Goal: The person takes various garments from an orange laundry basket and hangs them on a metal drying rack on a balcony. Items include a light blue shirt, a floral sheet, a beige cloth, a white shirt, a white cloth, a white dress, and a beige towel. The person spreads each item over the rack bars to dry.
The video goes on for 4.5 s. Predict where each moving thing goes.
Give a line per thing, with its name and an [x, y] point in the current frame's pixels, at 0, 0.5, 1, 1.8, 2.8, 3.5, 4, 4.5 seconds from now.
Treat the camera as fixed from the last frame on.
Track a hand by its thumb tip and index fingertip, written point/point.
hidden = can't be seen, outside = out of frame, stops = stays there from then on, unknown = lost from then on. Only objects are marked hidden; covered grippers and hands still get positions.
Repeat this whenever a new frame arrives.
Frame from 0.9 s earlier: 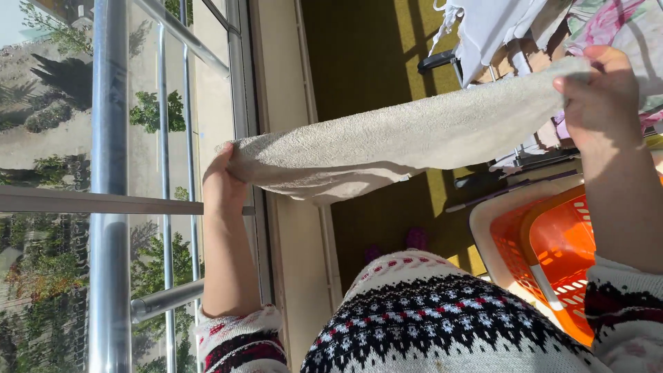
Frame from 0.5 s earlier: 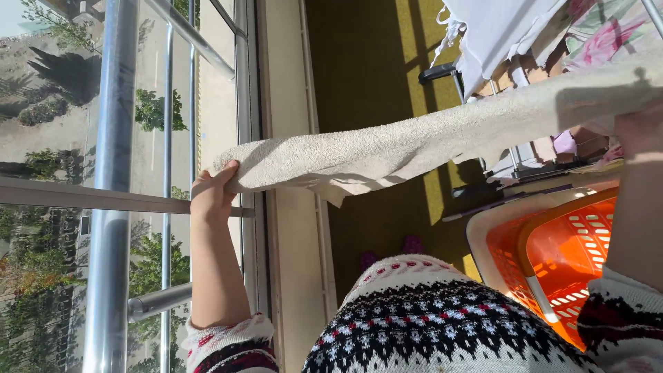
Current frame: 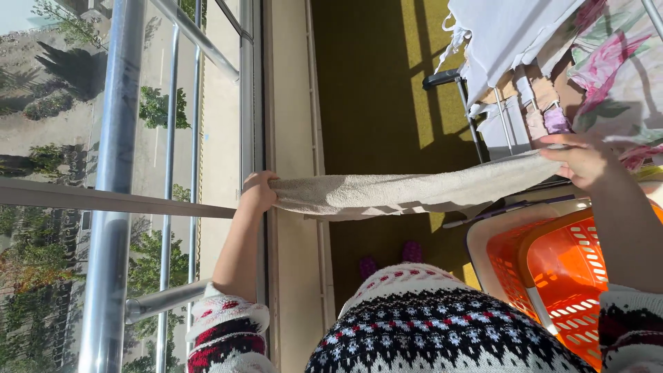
beige towel: [414, 193] [384, 61] [391, 226] [428, 232] [495, 158] [491, 141] [470, 170] [531, 144]
left hand: [270, 195]/[276, 177] [182, 79]/[144, 25] [304, 185]/[311, 175] [495, 249]/[502, 214] unknown
right hand: [544, 153]/[541, 141] [592, 52]/[618, 49] [479, 151]/[474, 141] [517, 301]/[516, 203] unknown

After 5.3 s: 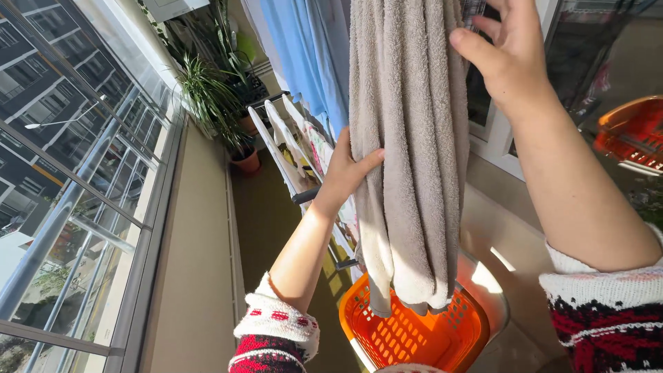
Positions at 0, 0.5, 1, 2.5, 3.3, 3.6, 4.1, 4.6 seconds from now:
beige towel: [408, 155] [416, 164] hidden [464, 159] stops
orange laundry basket: [414, 329] [414, 329] [414, 329] [401, 251] [415, 254] [417, 257] [409, 248] [424, 271]
white plastic laundry tub: [479, 290] [479, 290] [479, 290] [479, 290] [454, 215] [485, 231] [456, 207] [456, 207]
left hand: [382, 152]/[371, 126] [384, 179]/[363, 151] [371, 208]/[353, 180] [368, 302]/[368, 304] [383, 291]/[381, 294] [384, 293]/[383, 296] [386, 291]/[383, 292] [342, 302]/[342, 300]

